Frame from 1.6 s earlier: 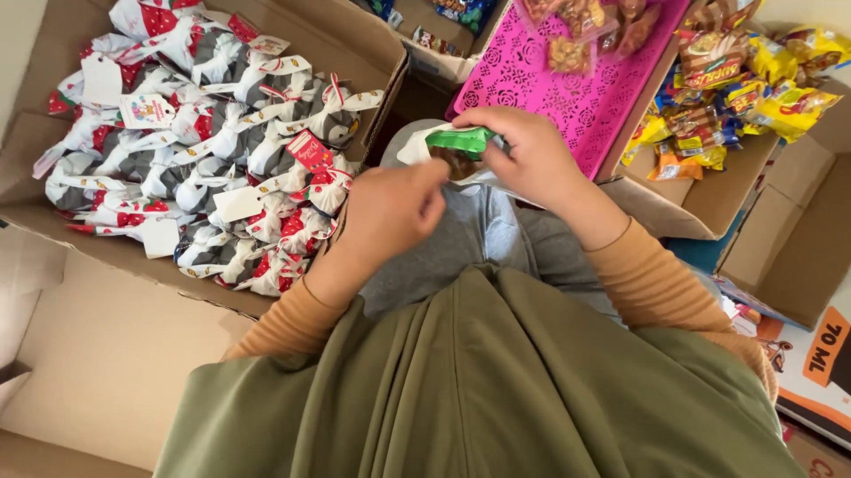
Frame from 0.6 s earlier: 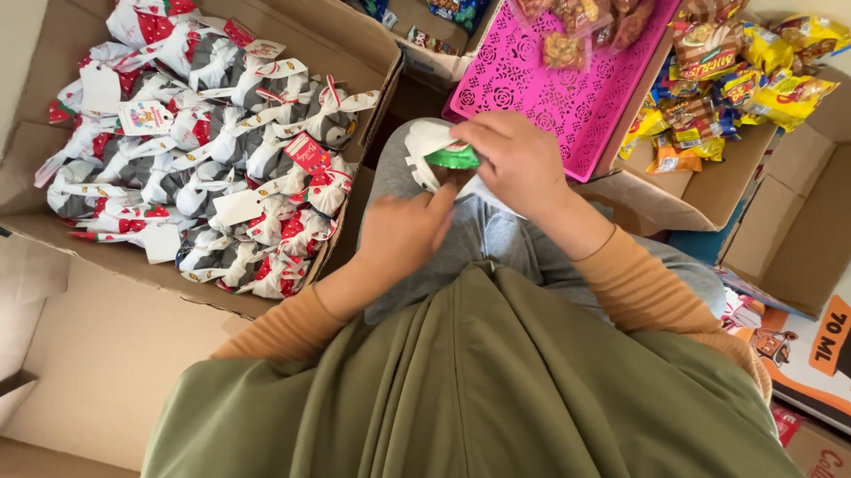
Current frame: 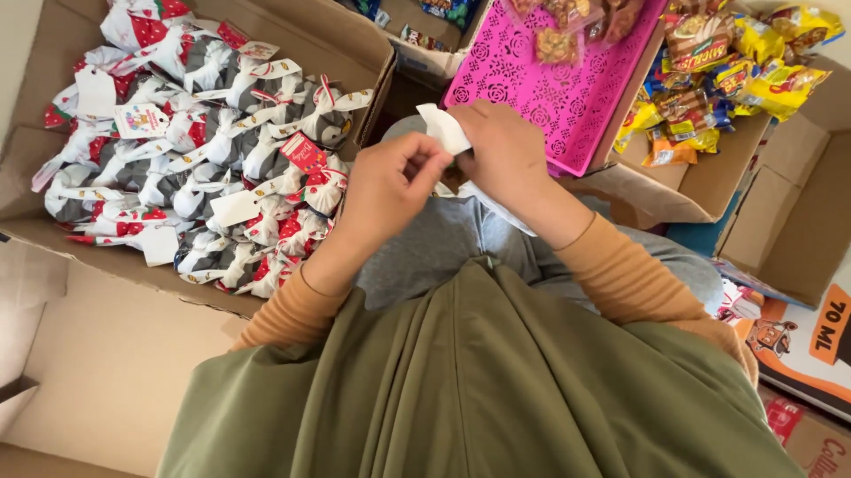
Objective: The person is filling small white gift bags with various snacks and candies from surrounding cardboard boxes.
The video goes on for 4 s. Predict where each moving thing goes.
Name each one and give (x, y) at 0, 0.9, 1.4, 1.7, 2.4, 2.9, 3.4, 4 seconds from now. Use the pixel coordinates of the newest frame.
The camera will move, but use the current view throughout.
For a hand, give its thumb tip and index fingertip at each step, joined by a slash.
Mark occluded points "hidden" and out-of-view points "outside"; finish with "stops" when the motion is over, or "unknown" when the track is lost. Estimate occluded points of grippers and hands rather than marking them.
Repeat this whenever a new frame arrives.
white and gray gift bag: (449, 149) (421, 54) outside outside (433, 61) (467, 171) (463, 226) (433, 191)
green snack packet: (435, 112) (417, 35) outside outside hidden hidden hidden (412, 158)
yellow wafer packet: hidden hidden hidden hidden (383, 4) (440, 171) (456, 215) (433, 189)
left hand: (444, 163)/(440, 165) (353, 46)/(360, 51) outside unknown
right hand: (464, 156)/(450, 124) (484, 31)/(432, 17) outside outside (455, 47)/(416, 25) (506, 166)/(496, 142) (477, 207)/(478, 195) (419, 223)/(433, 157)

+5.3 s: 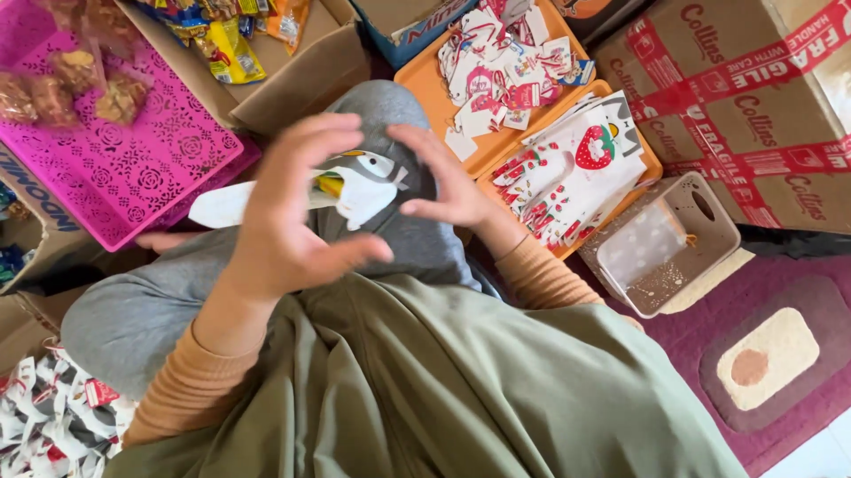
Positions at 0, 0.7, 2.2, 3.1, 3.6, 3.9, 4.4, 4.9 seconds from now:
white and gray gift bag: (343, 190) (374, 180) (377, 150) (380, 151) (412, 150) (434, 145) (429, 152) (450, 153)
yellow wafer packet: (328, 185) hidden hidden hidden (425, 146) (433, 143) hidden hidden
red gift tag with loop: hidden hidden (487, 57) (478, 108) (459, 100) (484, 120) (446, 116) hidden
left hand: (396, 242)/(353, 143) (476, 149)/(483, 129) (482, 127)/(463, 110) (469, 140)/(468, 95) (364, 180)/(321, 130) (404, 151)/(399, 131) (388, 114)/(387, 104) (444, 129)/(443, 111)
right hand: (402, 207)/(394, 132) (512, 97)/(520, 96) (489, 168)/(476, 140) (482, 173)/(472, 150) (482, 156)/(488, 120) (473, 158)/(472, 131) (476, 118)/(465, 106) (448, 127)/(456, 115)

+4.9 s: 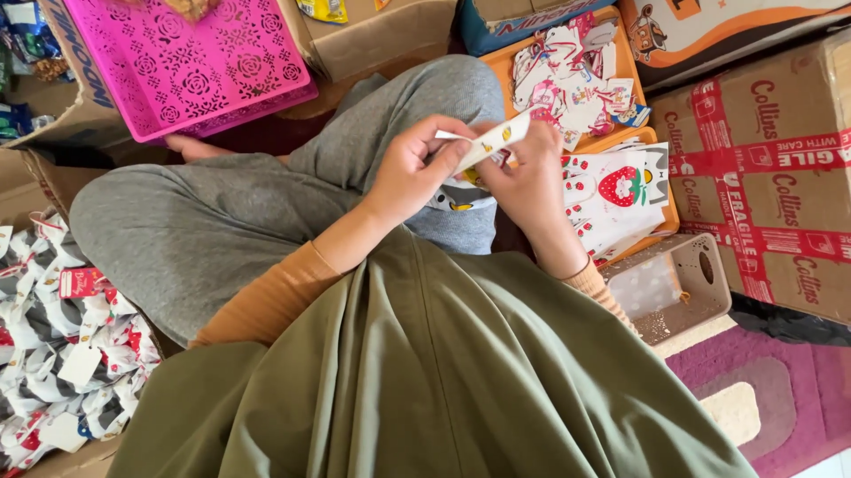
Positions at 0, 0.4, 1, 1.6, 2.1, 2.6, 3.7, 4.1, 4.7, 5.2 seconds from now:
white and gray gift bag: (465, 173) (460, 170) (434, 186) (419, 168) (445, 202) (415, 193) (85, 308) (113, 286) (98, 283) (107, 258)
red gift tag with loop: hidden hidden hidden (431, 130) hidden hidden (16, 346) (55, 316) (47, 318) (66, 265)
left hand: (468, 148)/(472, 130) (472, 148)/(474, 133) (446, 145)/(455, 137) (399, 128)/(407, 126) (442, 189)/(435, 152) (432, 201)/(394, 134) (156, 268)/(86, 259) (151, 257)/(129, 251) (140, 252)/(143, 249) (156, 252)/(147, 249)
right hand: (472, 147)/(483, 137) (466, 157)/(467, 123) (454, 167)/(454, 147) (499, 228)/(503, 236) (510, 178)/(505, 181) (490, 158)/(478, 141) (464, 133)/(456, 117) (465, 131)/(457, 116) (461, 126)/(453, 110) (477, 122)/(468, 103)

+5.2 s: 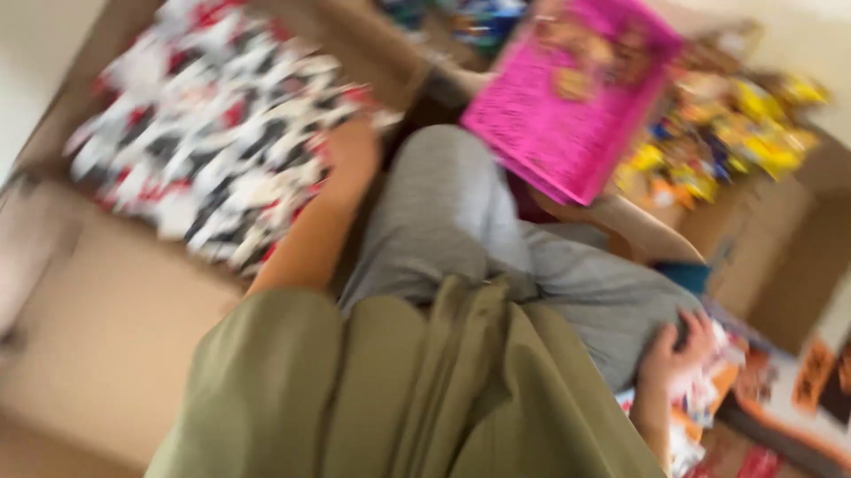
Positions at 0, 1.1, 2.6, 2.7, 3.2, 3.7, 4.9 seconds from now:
white and gray gift bag: (366, 113) hidden (417, 191) stops
red gift tag with loop: (356, 94) hidden hidden hidden hidden (397, 146) (397, 146)
white strawberry gift bag: hidden outside (723, 396) (723, 384) (666, 395) (657, 378) (659, 382)
left hand: (365, 131)/(360, 121) (477, 138)/(455, 119) (675, 405)/(716, 375) (659, 403)/(690, 374) (662, 391)/(672, 352) (649, 345)/(662, 334) (650, 323)/(613, 330)
right hand: (668, 327)/(681, 312) (650, 422)/(655, 417) (765, 424)/(787, 436) (767, 411)/(787, 419) (721, 381)/(740, 388) (647, 353)/(717, 345) (643, 362)/(687, 354)

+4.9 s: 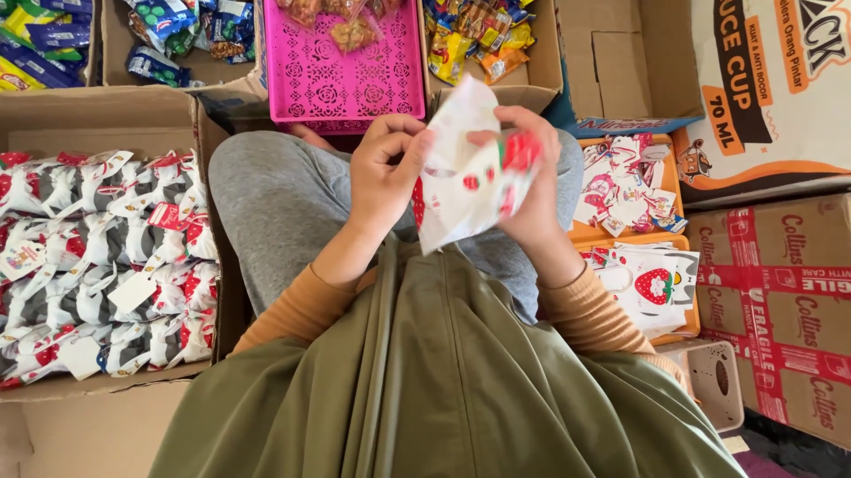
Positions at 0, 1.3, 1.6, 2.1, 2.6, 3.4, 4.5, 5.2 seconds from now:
white strawberry gift bag: (463, 173) (440, 195) (440, 193) (426, 180) (432, 154) (409, 155) (299, 57) (288, 48)
left hand: (432, 136)/(424, 167) (435, 171)/(429, 177) (413, 145)/(401, 150) (400, 154)/(391, 163) (405, 157)/(398, 160) (397, 159)/(390, 157) (281, 50)/(278, 40) (271, 44)/(263, 42)
right hand: (459, 171)/(472, 136) (460, 170)/(452, 158) (468, 163)/(476, 128) (446, 171)/(467, 128) (435, 157)/(455, 129) (418, 158)/(413, 154) (364, 49)/(357, 42) (368, 64)/(369, 53)

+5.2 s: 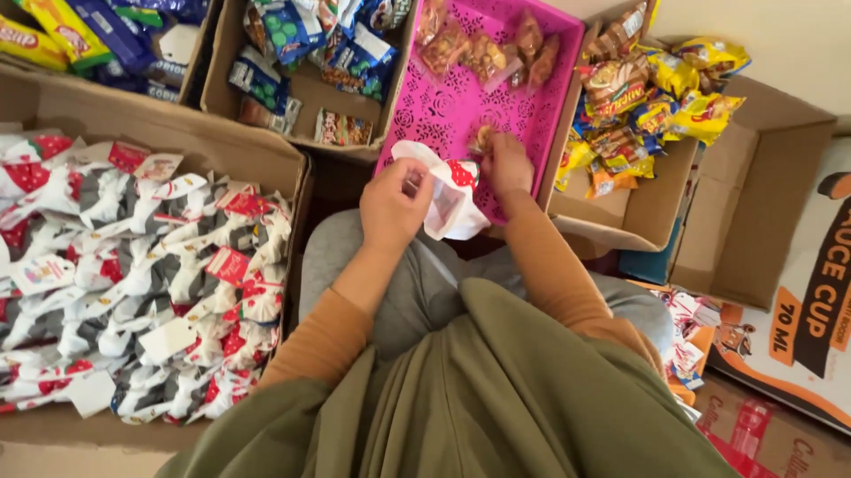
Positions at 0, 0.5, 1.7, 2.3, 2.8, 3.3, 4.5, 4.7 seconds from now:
white strawberry gift bag: (448, 194) (453, 254) (393, 298) (368, 289) (364, 286) (399, 288) stops
clear packet of brown crackers: (484, 139) (551, 213) hidden (379, 292) (377, 287) (407, 288) hidden hidden
white and green peanut packet: (343, 129) (343, 129) (343, 129) (346, 133) (357, 131) (434, 264) hidden hidden
left hand: (431, 180)/(425, 177) (430, 237)/(427, 244) (386, 323)/(381, 324) (334, 300)/(327, 295) (332, 294)/(323, 286) (389, 281)/(384, 281) (414, 331)/(413, 335) (402, 329)/(391, 326)
right hand: (484, 158)/(491, 148) (570, 232)/(566, 215) (406, 315)/(400, 298) (345, 125)/(335, 109) (352, 159)/(349, 122) (420, 305)/(435, 271) (424, 287)/(417, 248) (413, 292)/(406, 263)

